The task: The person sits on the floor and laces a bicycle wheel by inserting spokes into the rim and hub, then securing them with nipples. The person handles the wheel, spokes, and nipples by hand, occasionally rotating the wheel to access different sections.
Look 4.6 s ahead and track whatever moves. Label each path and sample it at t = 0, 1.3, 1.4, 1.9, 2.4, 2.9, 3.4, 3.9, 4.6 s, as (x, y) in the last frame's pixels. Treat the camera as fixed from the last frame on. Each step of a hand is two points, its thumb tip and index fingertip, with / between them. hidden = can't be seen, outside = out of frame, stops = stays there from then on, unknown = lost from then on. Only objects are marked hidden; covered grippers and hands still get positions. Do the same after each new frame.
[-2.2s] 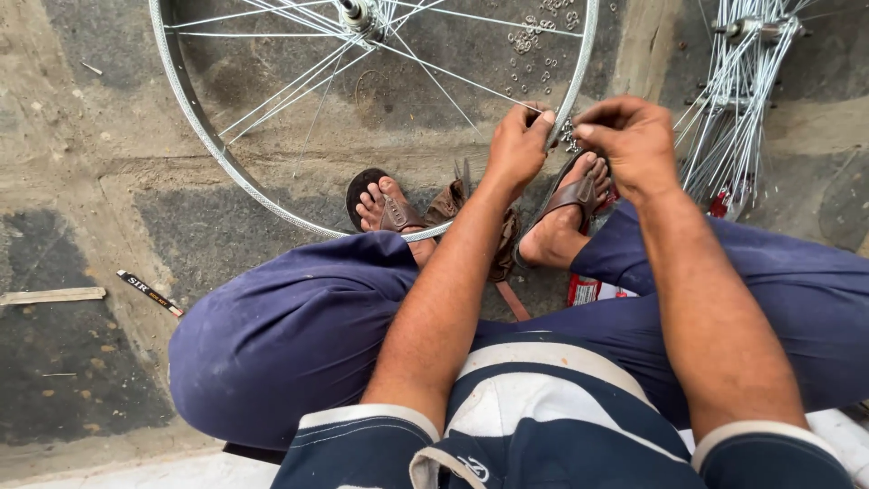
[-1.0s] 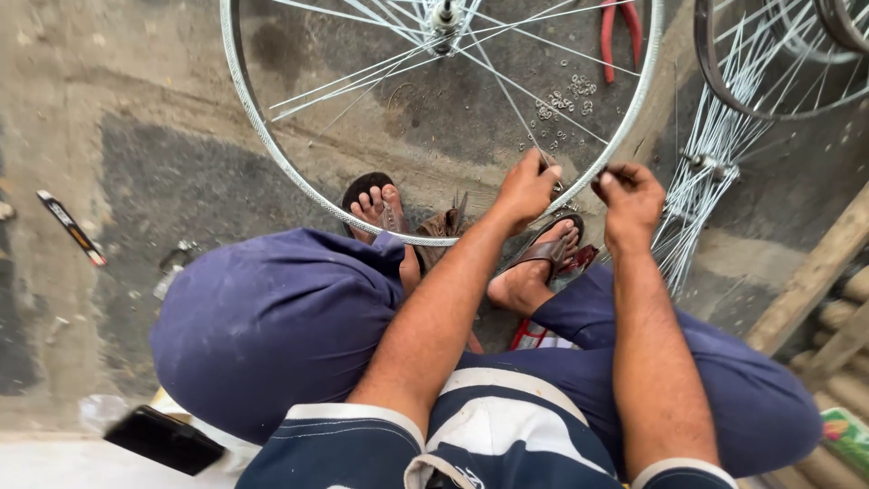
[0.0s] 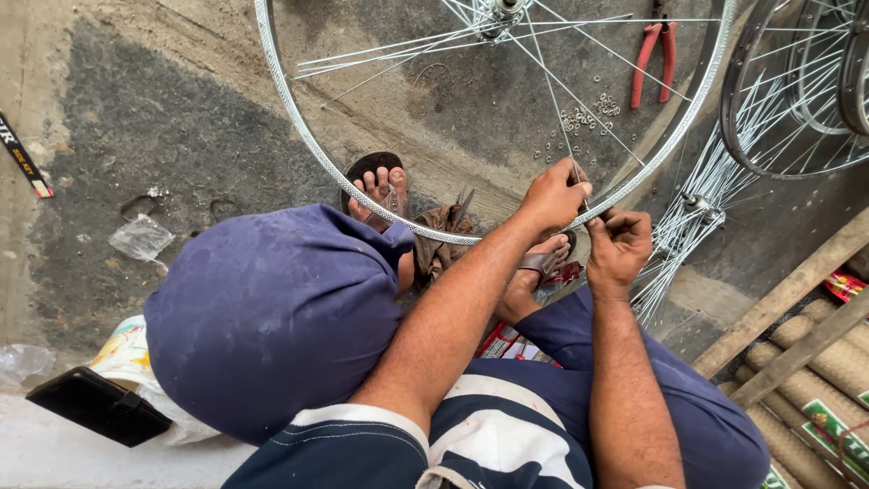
silver bicycle wheel with loose spokes: (500, 14) (485, 28) (486, 36) (489, 31) (507, 28) (521, 18) (498, 38) (505, 46) (508, 56)
left hand: (586, 187)/(581, 185) (577, 203)/(566, 194) (571, 200)/(569, 193) (589, 201)/(589, 190) (588, 205)/(589, 191) (599, 199)/(593, 188) (593, 147)/(595, 134) outside outside
right hand: (596, 218)/(613, 221) (574, 217)/(580, 210) (567, 218)/(574, 207) (588, 208)/(594, 197) (593, 202)/(599, 193) (594, 204)/(599, 190) (587, 214)/(593, 204) (589, 230)/(594, 222) (599, 237)/(599, 234)

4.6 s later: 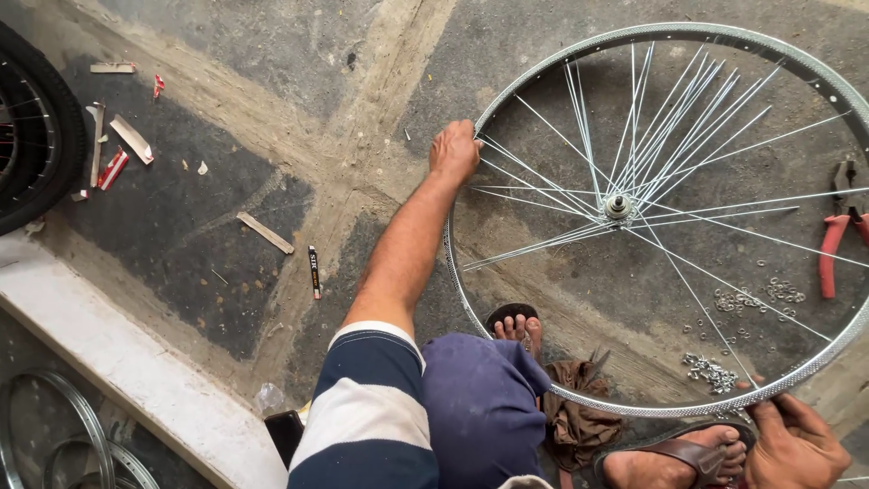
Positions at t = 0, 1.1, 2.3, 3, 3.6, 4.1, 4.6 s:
silver bicycle wheel with loose spokes: (619, 208) (600, 208) (621, 208) (620, 207) (616, 191) (625, 179) (618, 175)
left hand: (481, 143)/(469, 134) (608, 196)/(621, 171) (711, 362)/(718, 376) (718, 370)/(722, 374) (708, 359)/(714, 346) (717, 346)/(711, 334) (711, 340)/(705, 324)
right hand: (756, 396)/(757, 394) (725, 405)/(731, 395) (726, 389)/(734, 379) (731, 389)/(740, 379) (716, 368)/(719, 354) (723, 361)/(727, 346) (716, 354)/(716, 341)

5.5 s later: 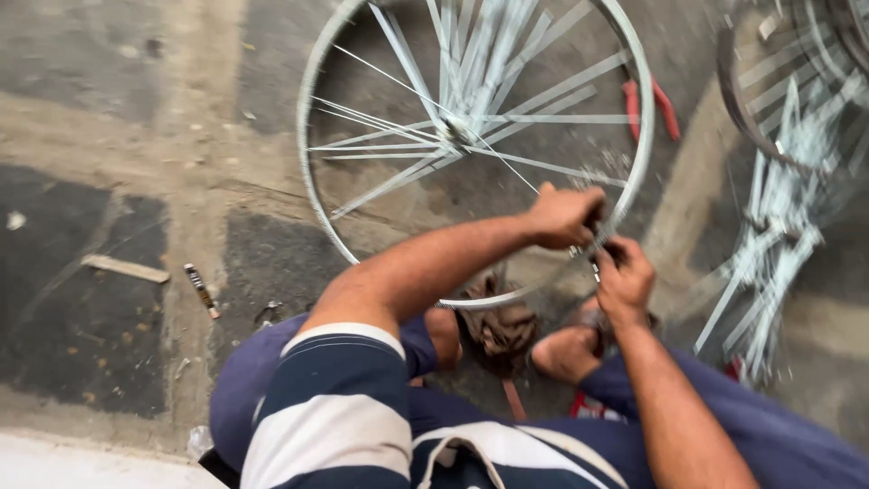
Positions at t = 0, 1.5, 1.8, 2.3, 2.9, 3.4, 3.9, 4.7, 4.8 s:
silver bicycle wheel with loose spokes: (459, 133) (448, 134) (448, 132) (446, 135) (446, 136) (455, 120) (466, 90) (473, 105) (469, 100)
left hand: (589, 239)/(598, 217) (591, 246)/(594, 214) (594, 237)/(597, 214) (593, 227)/(593, 216) (582, 206)/(595, 193) (381, 182)/(377, 159) (475, 192)/(469, 183) (450, 161)/(444, 160) (476, 171)/(465, 161)
right hand: (600, 252)/(605, 241) (590, 248)/(596, 233) (590, 245)/(597, 229) (588, 247)/(598, 228) (583, 243)/(598, 214) (566, 219)/(606, 186) (543, 238)/(569, 199) (543, 242)/(557, 230) (539, 239)/(554, 226)

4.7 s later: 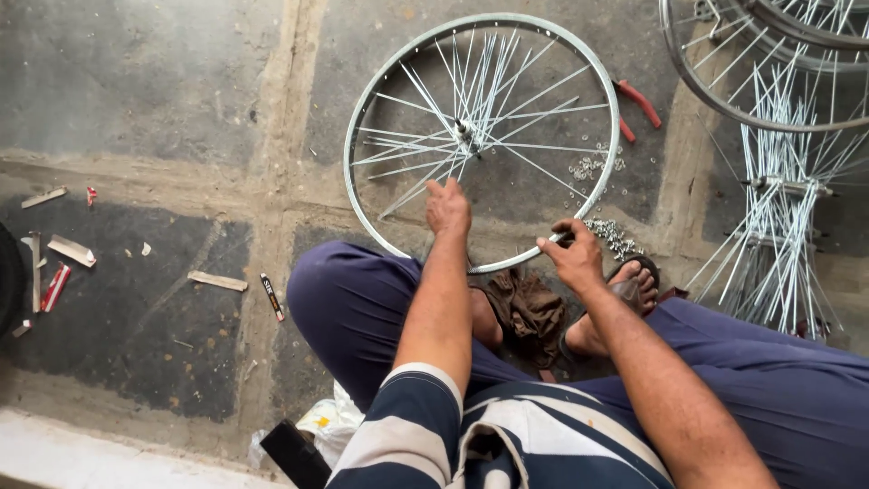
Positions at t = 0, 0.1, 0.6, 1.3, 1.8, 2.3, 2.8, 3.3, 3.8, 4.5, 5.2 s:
silver bicycle wheel with loose spokes: (470, 139) (467, 135) (465, 154) (457, 167) (464, 166) (454, 170) (456, 168) (452, 168) (449, 169) (456, 165) (462, 165)
small metal spoke nipple: hidden hidden hidden hidden hidden hidden hidden hidden (606, 240) (579, 237) (587, 246)
left hand: (459, 187)/(455, 188) (482, 193)/(473, 187) (475, 241)/(468, 204) (540, 250)/(539, 257) (551, 249)/(551, 263) (545, 246)/(548, 261) (548, 243)/(549, 255) (544, 240)/(546, 250) (545, 237)/(549, 241) (558, 223)/(564, 229) (569, 223)/(575, 230)
right hand: (541, 243)/(554, 232) (538, 241)/(552, 230) (530, 253)/(544, 235) (606, 236)/(612, 232) (602, 225)/(609, 223) (639, 252)/(642, 244) (636, 281)/(638, 277) (608, 254)/(613, 265) (613, 229)/(612, 229) (586, 233)/(586, 226) (592, 242)/(593, 232)

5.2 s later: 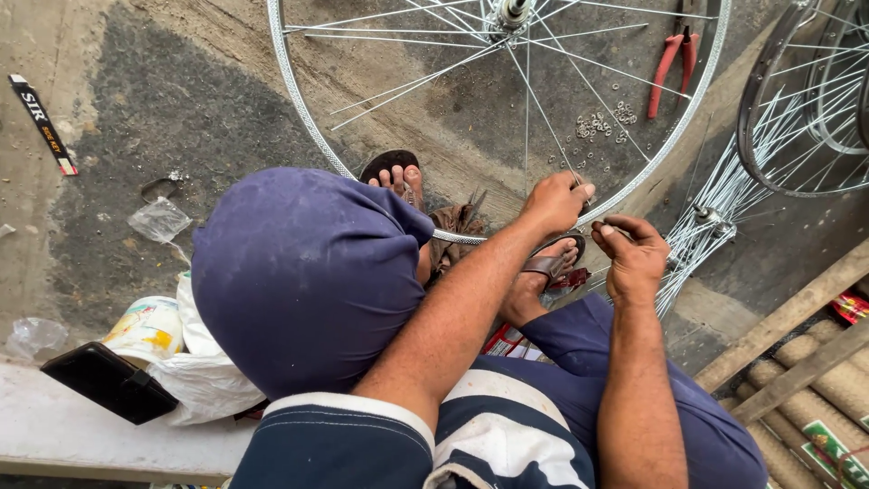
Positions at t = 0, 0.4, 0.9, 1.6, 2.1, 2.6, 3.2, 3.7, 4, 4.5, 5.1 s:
silver bicycle wheel with loose spokes: (511, 16) (518, 16) (508, 20) (505, 27) (505, 27) (519, 17) (511, 24) (522, 23) (511, 17) (494, 38) (486, 45)
left hand: (590, 188)/(583, 192) (595, 189)/(585, 196) (590, 189)/(578, 200) (585, 195)/(573, 205) (581, 186)/(567, 178) (589, 188)/(577, 183) (674, 281)/(657, 223) outside outside outside outside
right hand: (607, 227)/(612, 217) (602, 219)/(625, 215) (598, 219)/(617, 216) (586, 225)/(592, 214) (593, 213)/(601, 194) (608, 197)/(595, 200) (603, 197)/(591, 184) (597, 194)/(583, 196) (596, 201)/(580, 200) (595, 200)/(573, 198) (581, 209)/(562, 204)

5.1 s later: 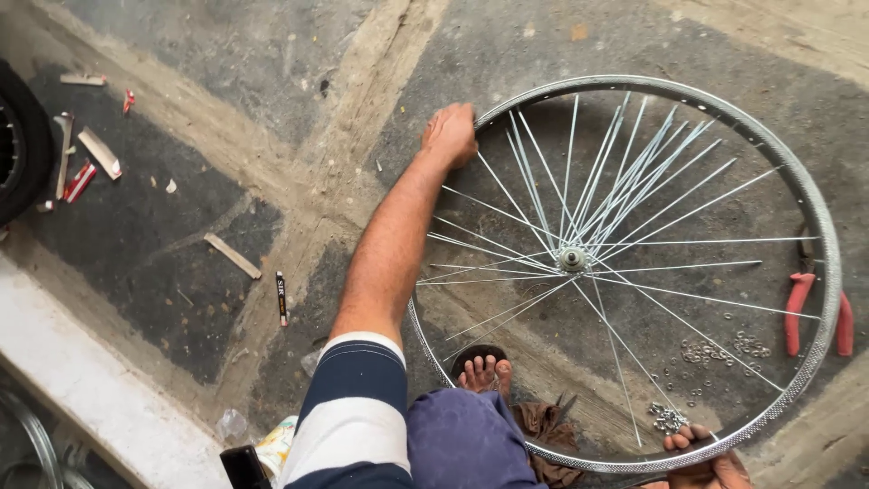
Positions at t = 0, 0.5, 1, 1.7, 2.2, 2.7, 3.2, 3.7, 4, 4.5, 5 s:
silver bicycle wheel with loose spokes: (574, 259) (576, 272) (565, 276) (562, 275) (552, 286) (540, 286) (550, 268) (569, 262) (555, 254) stops
left hand: (465, 135)/(472, 123) (504, 114)/(518, 108) (563, 90)/(575, 90) (578, 80)/(588, 89) (621, 93)/(642, 94) (647, 104)/(663, 106) (736, 276)/(752, 279) (639, 416)/(651, 416) (644, 408)/(659, 404) (643, 409)/(658, 410) (642, 406)/(659, 414)
right hand: (728, 440)/(697, 427) (725, 455)/(699, 440) (713, 459)/(687, 439) (698, 464)/(676, 445) (686, 465)/(669, 446) (670, 467)/(657, 448) (661, 455)/(645, 443) (670, 420)/(671, 414) (664, 414)/(673, 409) (665, 422)/(674, 412) (663, 425)/(671, 415)

